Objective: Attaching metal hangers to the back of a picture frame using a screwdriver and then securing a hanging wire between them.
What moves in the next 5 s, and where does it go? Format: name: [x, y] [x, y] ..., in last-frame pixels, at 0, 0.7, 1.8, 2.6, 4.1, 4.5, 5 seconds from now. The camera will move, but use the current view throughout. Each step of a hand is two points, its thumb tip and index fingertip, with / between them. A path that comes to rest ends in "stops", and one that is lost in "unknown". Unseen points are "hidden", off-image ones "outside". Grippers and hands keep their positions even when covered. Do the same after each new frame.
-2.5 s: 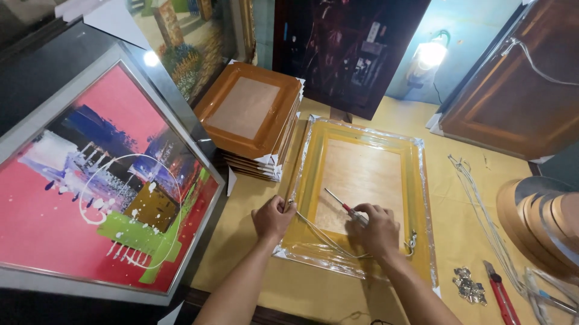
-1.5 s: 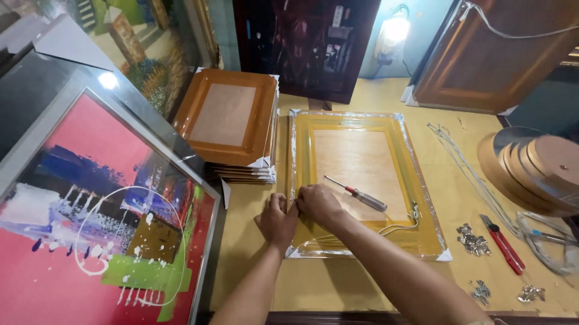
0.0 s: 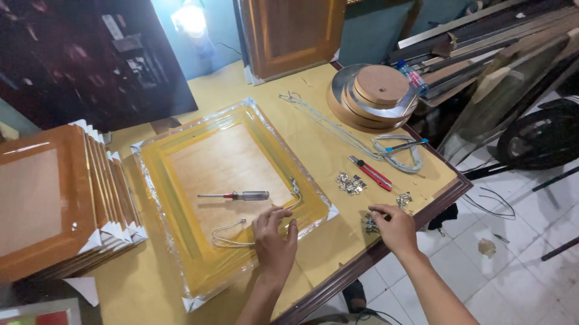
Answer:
left hand: [292, 222]/[292, 215] [372, 219]/[372, 217] [328, 231]/[321, 225] [285, 207]/[276, 199] [280, 210]/[273, 198] [282, 209]/[273, 197] [284, 214]/[275, 198]
right hand: [374, 212]/[369, 209] [396, 203]/[389, 205] [320, 191]/[304, 190] [284, 198]/[284, 198] [290, 202]/[286, 200] [288, 208]/[287, 209] [289, 210]/[294, 210]

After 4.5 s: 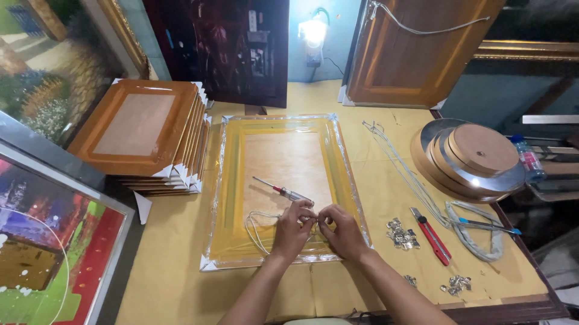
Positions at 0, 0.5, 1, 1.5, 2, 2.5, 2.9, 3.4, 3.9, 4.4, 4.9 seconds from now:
left hand: [314, 221]/[312, 206] [315, 227]/[313, 207] [312, 227]/[311, 208] [314, 228]/[314, 212] [313, 228]/[312, 211] [315, 226]/[314, 214] [315, 226]/[317, 213] [318, 222]/[320, 220] [316, 221]/[318, 218] [316, 222]/[318, 219] [314, 217]/[314, 215]
right hand: [321, 223]/[320, 223] [321, 225]/[326, 227] [318, 222]/[325, 219] [321, 223]/[330, 223] [321, 223]/[328, 223] [326, 225]/[329, 223] [321, 222]/[327, 219] [328, 222]/[330, 217] [323, 217]/[325, 211] [326, 220]/[325, 216] [324, 213]/[324, 207]

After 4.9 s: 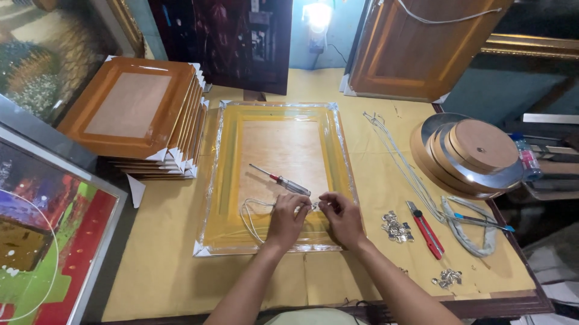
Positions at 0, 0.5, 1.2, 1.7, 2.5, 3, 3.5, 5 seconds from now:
left hand: [310, 208]/[311, 206] [310, 209]/[310, 206] [306, 212]/[310, 205] [308, 209]/[309, 203] [301, 201]/[297, 188] [310, 207]/[309, 203] [306, 212]/[306, 208] [309, 215]/[308, 215]
right hand: [320, 203]/[320, 198] [315, 212]/[314, 209] [314, 216]/[314, 211] [319, 208]/[318, 206] [329, 197]/[325, 199] [314, 206]/[313, 202] [313, 208]/[309, 205] [313, 212]/[320, 208]

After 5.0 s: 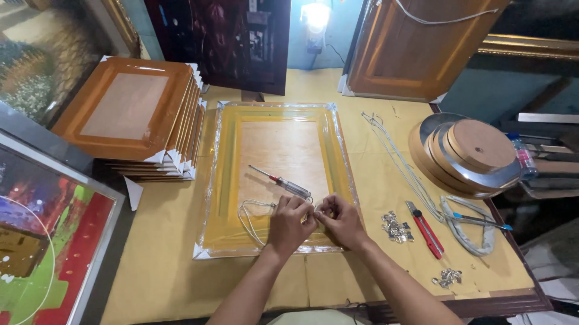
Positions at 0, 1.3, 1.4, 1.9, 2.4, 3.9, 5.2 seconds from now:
left hand: [310, 216]/[309, 216] [311, 217]/[311, 216] [311, 217]/[310, 216] [306, 216]/[306, 215] [302, 211]/[301, 206] [312, 214]/[313, 210] [314, 214]/[314, 212]
right hand: [315, 213]/[322, 209] [315, 213]/[318, 204] [317, 211]/[321, 200] [324, 213]/[318, 204] [332, 199]/[333, 185] [320, 211]/[324, 211] [321, 217]/[319, 210]

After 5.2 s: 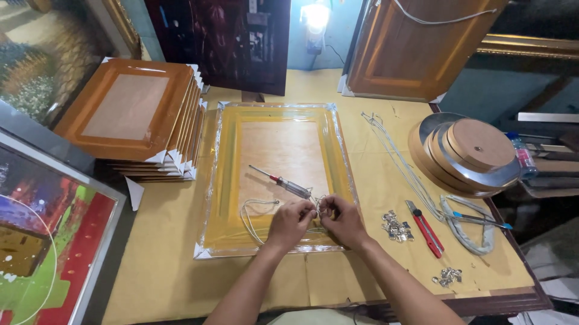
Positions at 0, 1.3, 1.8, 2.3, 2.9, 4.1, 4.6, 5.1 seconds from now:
left hand: [314, 213]/[314, 211] [315, 218]/[315, 214] [316, 218]/[317, 213] [315, 217]/[315, 214] [314, 218]/[312, 211] [315, 215]/[310, 197] [316, 214]/[312, 196] [313, 221]/[310, 201]
right hand: [321, 216]/[319, 209] [325, 217]/[327, 213] [326, 217]/[333, 213] [324, 216]/[327, 212] [322, 219]/[328, 217] [322, 214]/[331, 215] [320, 216]/[327, 217] [319, 219]/[324, 220]

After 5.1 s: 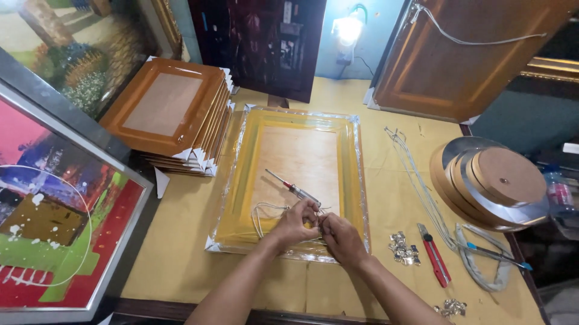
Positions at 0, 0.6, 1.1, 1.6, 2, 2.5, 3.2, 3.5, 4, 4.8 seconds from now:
left hand: [319, 233]/[318, 213] [316, 232]/[315, 214] [316, 227]/[312, 210] [316, 221]/[310, 208] [320, 226]/[314, 212] [320, 225]/[318, 213] [316, 221]/[314, 212] [321, 220]/[317, 208] [334, 229]/[325, 216] [321, 222]/[321, 222]
right hand: [325, 231]/[330, 233] [320, 232]/[325, 233] [317, 226]/[318, 220] [324, 221]/[324, 220] [323, 223]/[322, 220] [327, 223]/[324, 219] [352, 210]/[345, 207] [336, 216]/[337, 198] [334, 222]/[331, 215] [344, 217]/[343, 209]

